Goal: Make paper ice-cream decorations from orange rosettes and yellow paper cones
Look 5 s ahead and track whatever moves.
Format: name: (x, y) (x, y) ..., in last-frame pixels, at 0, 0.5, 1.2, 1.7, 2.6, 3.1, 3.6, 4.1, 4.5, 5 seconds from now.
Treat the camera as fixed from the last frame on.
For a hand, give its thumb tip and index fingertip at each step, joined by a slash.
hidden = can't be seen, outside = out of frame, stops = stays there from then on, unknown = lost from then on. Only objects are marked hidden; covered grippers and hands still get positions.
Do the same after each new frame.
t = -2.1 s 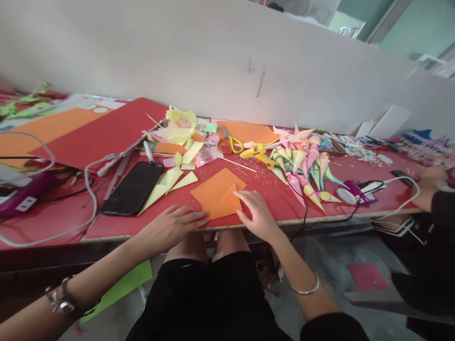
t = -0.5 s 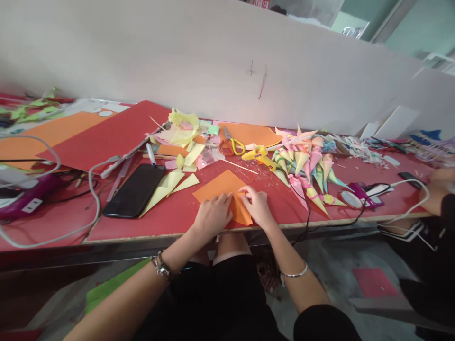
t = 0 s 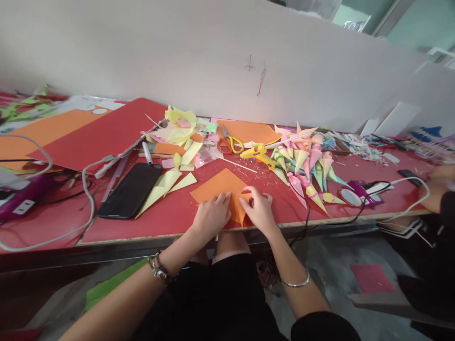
orange paper square with creases: (232, 209) (233, 211) (234, 212) (235, 211) (225, 198) (228, 216) (225, 212) (221, 205) stops
small orange paper strip: (242, 208) (243, 206) (251, 209) (268, 205) (178, 141) stops
left hand: (228, 209)/(230, 193) (227, 208)/(230, 193) (228, 209)/(230, 193) (230, 206)/(231, 193) (188, 148)/(178, 133) (212, 214)/(223, 212) (213, 222)/(214, 221) (208, 211)/(204, 218) (208, 208)/(200, 218) (208, 206)/(202, 212)
right hand: (242, 199)/(243, 192) (249, 207)/(247, 194) (258, 210)/(251, 202) (274, 207)/(269, 200) (233, 207)/(233, 186) (239, 206)/(231, 212) (239, 217)/(233, 217) (233, 203)/(238, 212) stops

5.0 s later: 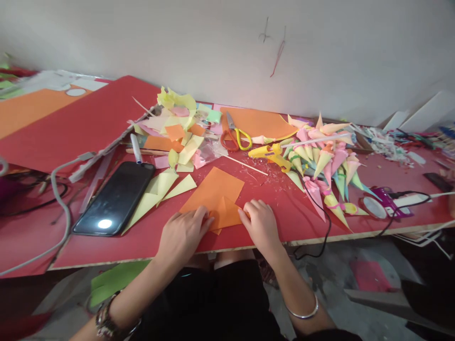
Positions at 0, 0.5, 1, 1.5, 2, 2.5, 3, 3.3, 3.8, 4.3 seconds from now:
orange paper square with creases: (225, 214) (226, 214) (223, 213) (223, 212) (225, 211) (223, 216) (229, 216) (225, 233) (225, 225) (225, 218)
left hand: (210, 217)/(203, 222) (206, 225)/(219, 213) (202, 228)/(218, 210) (199, 226)/(218, 210) (201, 228)/(216, 200) (203, 225)/(215, 205) (220, 231)/(223, 233) (204, 238)/(211, 238) (208, 239)/(213, 233) (210, 223)/(202, 232)
right hand: (241, 209)/(245, 218) (240, 208)/(244, 216) (228, 226)/(223, 219) (234, 235)/(225, 227) (269, 224)/(259, 217) (241, 220)/(237, 212) (238, 243)/(228, 225) (239, 252)/(232, 228) (239, 236)/(234, 235) (236, 216)/(243, 229)

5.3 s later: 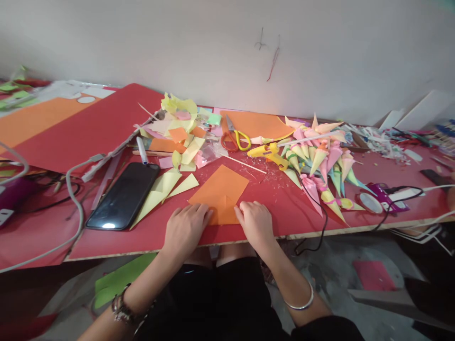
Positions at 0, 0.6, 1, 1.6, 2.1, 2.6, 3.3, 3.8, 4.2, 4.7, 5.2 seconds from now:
orange paper square with creases: (223, 211) (224, 210) (219, 212) (222, 211) (227, 210) (239, 207) (232, 228) (228, 215) (229, 201) stops
left hand: (209, 211)/(203, 219) (205, 220)/(220, 209) (199, 222)/(219, 208) (199, 224)/(220, 207) (201, 223)/(219, 197) (230, 217)/(233, 189) (214, 214)/(224, 221) (215, 220)/(213, 221) (214, 209)/(209, 206) (227, 207)/(226, 214) (229, 212)/(225, 213)
right hand: (238, 207)/(242, 216) (238, 207)/(240, 212) (227, 219)/(220, 212) (227, 238)/(223, 224) (262, 230)/(256, 221) (264, 229)/(255, 220) (252, 230)/(238, 227) (246, 219)/(247, 216) (246, 207)/(253, 206) (236, 209)/(233, 213) (232, 213)/(231, 216)

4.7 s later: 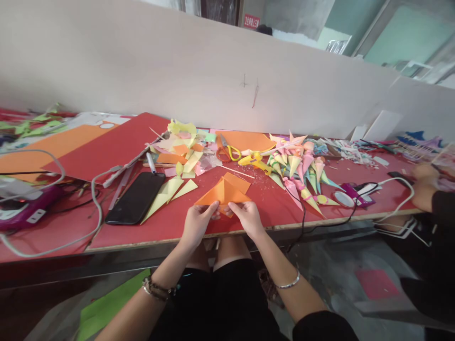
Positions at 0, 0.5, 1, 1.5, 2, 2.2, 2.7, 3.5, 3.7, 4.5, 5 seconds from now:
orange paper square with creases: (222, 195) (224, 198) (227, 200) (225, 202) (224, 206) (224, 206) (223, 206) (220, 205) (219, 206) (228, 205) (225, 208)
left hand: (221, 202)/(220, 210) (223, 206)/(220, 210) (226, 208)/(227, 208) (225, 215)/(228, 206) (225, 209)/(225, 207) (225, 208)/(225, 206) (225, 207)/(226, 205) (222, 205)/(216, 216) (223, 206)/(214, 218) stops
right hand: (228, 203)/(226, 208) (226, 207)/(225, 211) (225, 209)/(222, 209) (225, 210)/(221, 209) (222, 213)/(222, 215) (223, 212)/(220, 209) (233, 203)/(236, 198) (226, 210)/(226, 210) (225, 211)/(225, 214) (228, 205)/(230, 212) (227, 204)/(230, 218)

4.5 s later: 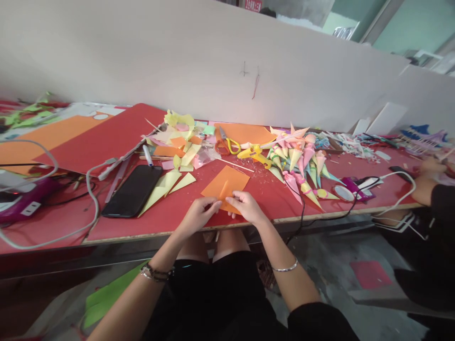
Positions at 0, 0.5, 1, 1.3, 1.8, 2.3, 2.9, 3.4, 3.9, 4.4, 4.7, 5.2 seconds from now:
orange paper square with creases: (225, 199) (223, 201) (221, 200) (220, 200) (220, 200) (224, 204) (227, 201) (223, 201) (227, 197) (228, 201) (228, 205) (228, 208)
left hand: (221, 202)/(212, 213) (222, 202)/(214, 213) (218, 196)/(212, 211) (216, 196)/(212, 211) (215, 196)/(211, 211) (218, 199)/(213, 215) (223, 203)/(218, 218) (217, 199)/(213, 217) (224, 205)/(217, 218) (224, 211)/(219, 222) (224, 214)/(214, 227) (225, 214)/(214, 227)
right hand: (225, 198)/(228, 205) (224, 198)/(227, 212) (225, 212)/(217, 201) (224, 212)/(217, 201) (225, 213)/(218, 201) (224, 203)/(225, 204) (231, 197)/(232, 192) (229, 204)/(220, 203) (226, 202)/(229, 206) (223, 208)/(223, 204) (222, 209)/(225, 212) (228, 194)/(230, 210)

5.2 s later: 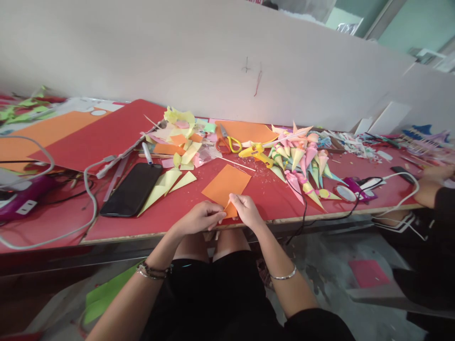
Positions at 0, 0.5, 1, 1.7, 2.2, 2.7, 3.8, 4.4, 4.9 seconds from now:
orange paper square with creases: (230, 207) (227, 198) (222, 202) (217, 215) (216, 211) (219, 203) (217, 199) (209, 195) (205, 179)
left hand: (226, 214)/(215, 227) (223, 205)/(218, 217) (223, 204)/(219, 217) (222, 204)/(214, 216) (215, 199)/(210, 206) (216, 199)/(213, 206) (220, 204)/(222, 192) (207, 195)/(209, 184) (202, 183)/(204, 175)
right hand: (230, 194)/(231, 210) (225, 205)/(227, 216) (222, 208)/(223, 222) (220, 214)/(228, 219) (222, 206)/(223, 211) (223, 205)/(226, 200) (227, 202)/(226, 198) (219, 209)/(219, 190) (221, 231)/(220, 201)

